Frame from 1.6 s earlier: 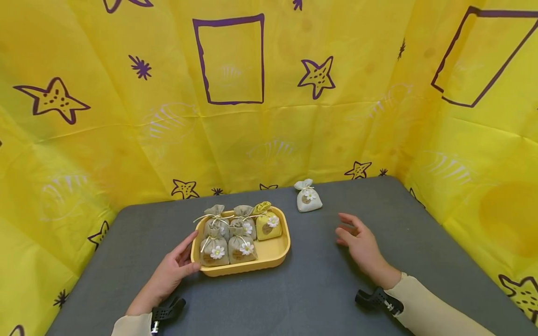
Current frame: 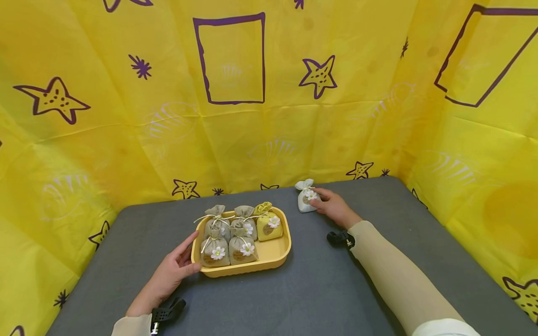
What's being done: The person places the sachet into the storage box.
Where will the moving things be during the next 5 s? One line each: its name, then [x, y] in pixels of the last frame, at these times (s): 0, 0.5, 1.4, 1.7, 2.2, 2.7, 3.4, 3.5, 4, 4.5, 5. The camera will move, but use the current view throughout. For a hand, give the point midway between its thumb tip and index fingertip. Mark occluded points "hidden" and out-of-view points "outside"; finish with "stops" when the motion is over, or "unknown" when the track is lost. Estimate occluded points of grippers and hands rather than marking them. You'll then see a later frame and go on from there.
white sachet with a daisy: [308, 197] [312, 208] [319, 232] [327, 223] [319, 214] [292, 216] [271, 228] [271, 228] [269, 240] stops
right hand: [308, 196] [310, 212] [314, 234] [323, 226] [316, 217] [288, 220] [268, 232] [267, 232] [267, 235] stops

